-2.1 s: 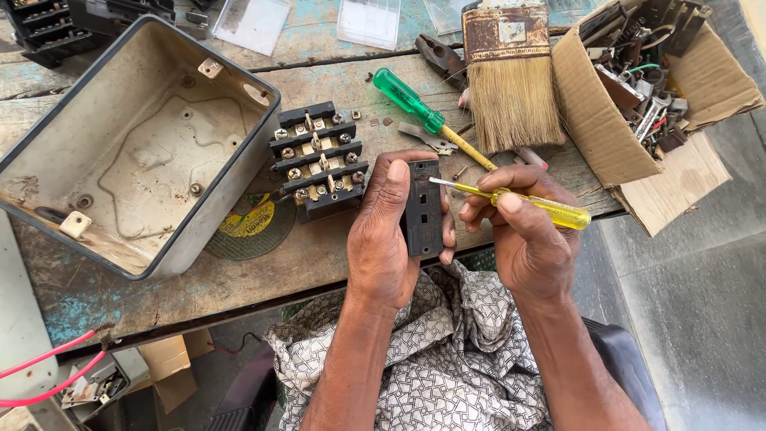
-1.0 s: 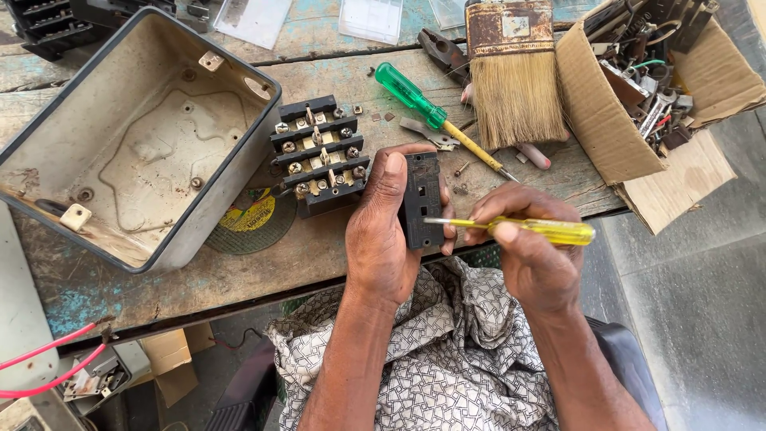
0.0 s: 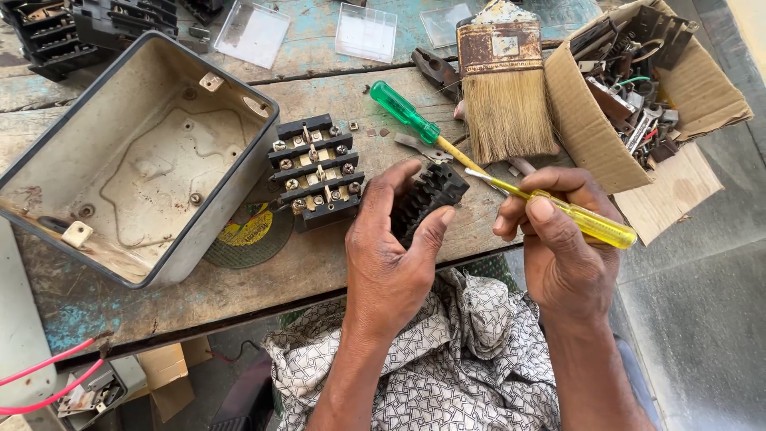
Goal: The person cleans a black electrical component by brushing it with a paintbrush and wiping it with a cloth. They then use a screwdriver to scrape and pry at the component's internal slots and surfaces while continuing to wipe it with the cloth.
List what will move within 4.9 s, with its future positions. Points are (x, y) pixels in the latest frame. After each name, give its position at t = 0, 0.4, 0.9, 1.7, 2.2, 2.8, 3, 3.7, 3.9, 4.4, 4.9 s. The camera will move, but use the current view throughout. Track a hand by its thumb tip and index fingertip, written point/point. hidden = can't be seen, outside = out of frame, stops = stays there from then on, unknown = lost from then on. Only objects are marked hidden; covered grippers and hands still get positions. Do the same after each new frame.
black slotted plastic component: (427, 201) (432, 206) (436, 200) (452, 177) (446, 127) (437, 122) (433, 122) (423, 114) (425, 113) (429, 111) (448, 116)
yellow screwdriver: (553, 207) (573, 206) (562, 195) (498, 154) stops
wide paintbrush: (502, 66) (502, 66) (502, 66) (502, 66) (503, 60) (551, 26) (635, 17) (645, 89) (548, 122) (558, 157) (557, 187)
left hand: (450, 211)/(418, 164) (443, 228)/(429, 177) (430, 228)/(425, 175) (447, 209)/(442, 151) (461, 151)/(437, 98) (447, 140)/(425, 107) (444, 141)/(417, 90) (395, 112)/(413, 69) (400, 109)/(411, 60) (411, 113)/(433, 67) (418, 119)/(438, 74)
right hand: (547, 207)/(535, 194) (585, 187)/(551, 202) (536, 196)/(527, 174) (520, 112)/(539, 117) (458, 92)/outside (520, 16)/outside (631, 43)/(669, 2) (618, 128)/(649, 94) (549, 156)/(568, 114) (555, 190)/(579, 140) (559, 212)/(572, 163)

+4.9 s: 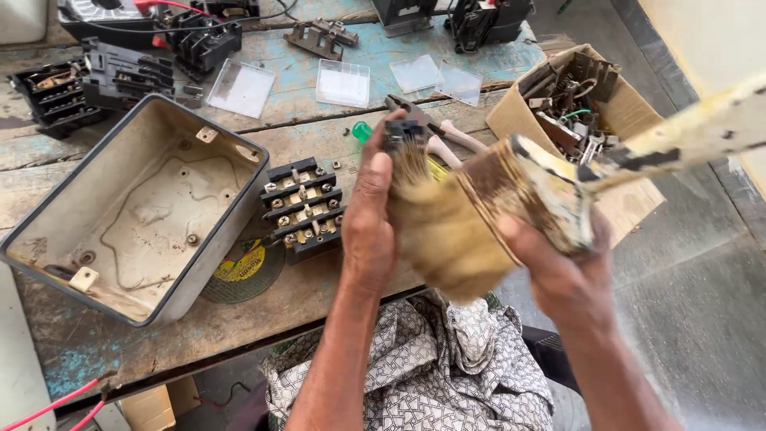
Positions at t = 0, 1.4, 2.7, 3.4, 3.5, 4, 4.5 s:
black slotted plastic component: (405, 150) (401, 177) (400, 177) (390, 182) (394, 173) (410, 166) (405, 159)
wide paintbrush: (503, 204) (555, 183) (600, 125) (517, 173) (569, 149) (587, 149) (605, 159)
left hand: (377, 155)/(394, 115) (384, 170)/(404, 133) (383, 175)/(383, 141) (390, 180)/(377, 118) (386, 185)/(380, 122) (403, 177)/(389, 115) (354, 154)/(385, 106)
right hand: (510, 225)/(516, 181) (553, 216)/(585, 164) (560, 156)/(599, 130) (518, 191)/(536, 160) (562, 176)/(598, 136) (578, 175)/(603, 153) (586, 183)/(607, 146)

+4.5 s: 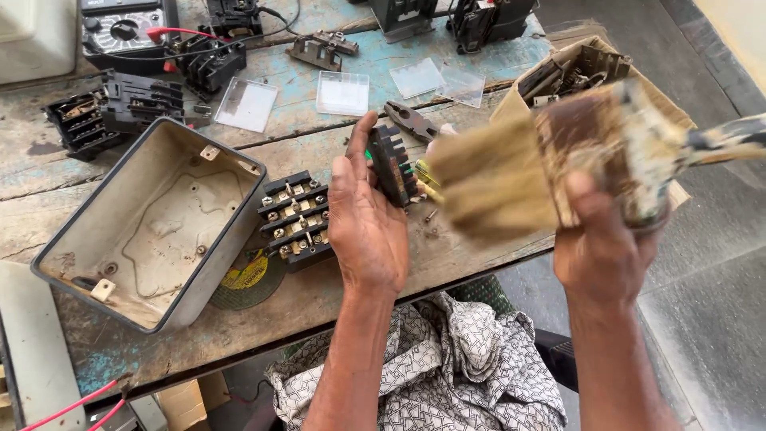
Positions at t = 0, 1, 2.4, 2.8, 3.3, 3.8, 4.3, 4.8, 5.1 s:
black slotted plastic component: (390, 166) (372, 167) (370, 173) (359, 172) (369, 178) (379, 185) (367, 159) (384, 150) (389, 152)
wide paintbrush: (577, 158) (538, 155) (516, 176) (489, 162) (482, 159) (491, 159) (513, 161) (508, 167) (566, 143)
left hand: (336, 166)/(370, 117) (317, 167)/(343, 120) (379, 149)/(354, 132) (308, 160)/(356, 130) (312, 166)/(352, 123) (362, 156)/(368, 117) (339, 157)/(347, 140) (353, 149)/(342, 146) (362, 159)/(348, 152)
right hand: (568, 181)/(588, 143) (539, 179)/(561, 139) (513, 194)/(529, 152) (494, 186)/(505, 151) (485, 188)/(496, 144) (495, 183)/(507, 134) (510, 179)/(529, 135) (499, 190)/(521, 142) (551, 156)/(580, 109)

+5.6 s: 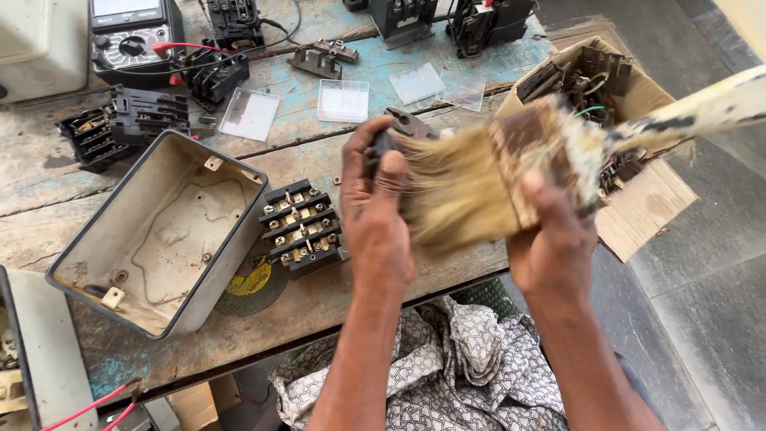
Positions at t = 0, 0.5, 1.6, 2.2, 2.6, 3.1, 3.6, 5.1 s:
black slotted plastic component: (382, 158) (384, 190) (419, 199) (417, 208) (413, 205) (433, 207) (449, 253) (435, 268)
wide paintbrush: (529, 163) (502, 184) (577, 116) (564, 112) (523, 117) (454, 136) stops
black-and-white patterned cloth: (431, 371) (431, 371) (431, 371) (431, 371) (431, 371) (431, 371) (439, 398) (426, 374)
left hand: (393, 159)/(384, 131) (361, 154)/(376, 124) (444, 212)/(424, 175) (440, 216)/(408, 183) (433, 212)/(402, 176) (456, 217)/(432, 180) (461, 274)/(447, 223) (450, 283)/(441, 241)
right hand: (524, 191)/(547, 143) (507, 196)/(519, 146) (569, 141)/(585, 97) (556, 136)/(574, 103) (511, 117)/(540, 72) (463, 123)/(488, 77) (487, 352)/(478, 325) (460, 261)/(466, 251)

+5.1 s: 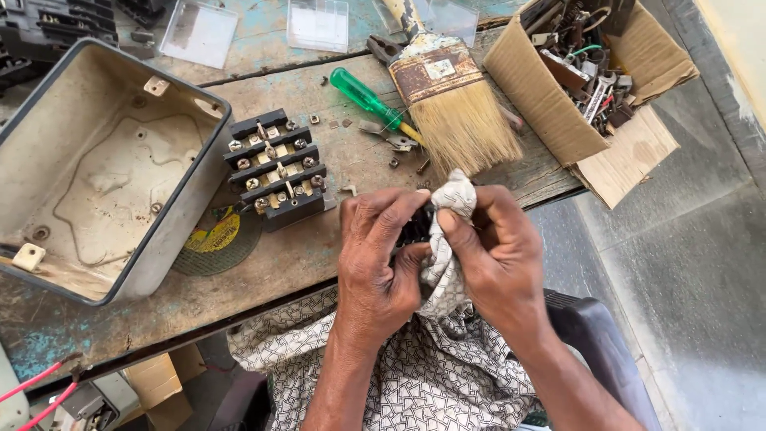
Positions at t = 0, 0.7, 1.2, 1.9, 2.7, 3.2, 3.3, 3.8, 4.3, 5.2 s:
black slotted plastic component: (416, 225) (416, 227) (413, 221) (415, 221) (416, 223) (408, 198) (408, 200) (399, 216) (387, 208) (386, 201)
black-and-white patterned cloth: (419, 341) (412, 338) (405, 329) (405, 328) (397, 325) (400, 334) (398, 338) (387, 341) (376, 346) (367, 349)
left hand: (431, 240)/(424, 194) (427, 244)/(422, 195) (433, 237)/(418, 190) (436, 239)/(414, 192) (434, 251)/(435, 206) (412, 250)/(394, 178) (411, 225)/(414, 184) (393, 199)/(400, 187) (374, 190)/(379, 181) (375, 187)/(380, 179)
right hand: (443, 216)/(447, 205) (444, 228)/(443, 209) (478, 185)/(476, 182) (479, 179)/(476, 181) (477, 197)/(463, 182) (450, 240)/(448, 219) (429, 250)/(429, 230) (419, 187)/(427, 185) (394, 219)/(397, 215) (388, 248)/(395, 245)

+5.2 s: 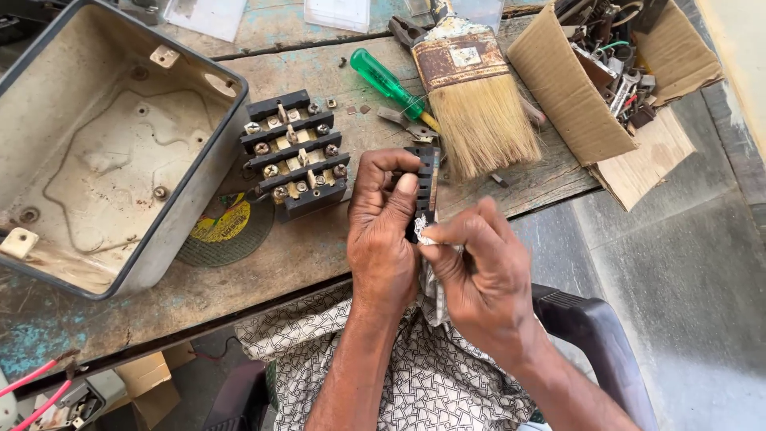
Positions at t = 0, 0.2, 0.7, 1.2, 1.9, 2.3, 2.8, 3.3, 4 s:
black slotted plastic component: (421, 194) (421, 195) (417, 195) (415, 202) (427, 203) (426, 201) (430, 199) (433, 192) (441, 183)
black-and-white patterned cloth: (416, 352) (419, 350) (416, 349) (416, 348) (426, 339) stops
left hand: (411, 178)/(417, 171) (412, 179)/(418, 172) (411, 178)/(416, 174) (400, 184)/(406, 176) (414, 180)/(419, 175) (419, 182)/(425, 177) (423, 180)/(427, 173) (431, 181)/(437, 173) (444, 180)/(451, 174)
right hand: (423, 244)/(433, 241) (425, 211)/(437, 213) (427, 202)/(440, 210) (429, 186)/(443, 192) (444, 167)/(451, 169) (430, 214)/(437, 206) (430, 223)/(435, 211) (434, 215)/(437, 209) (448, 222)/(456, 214)

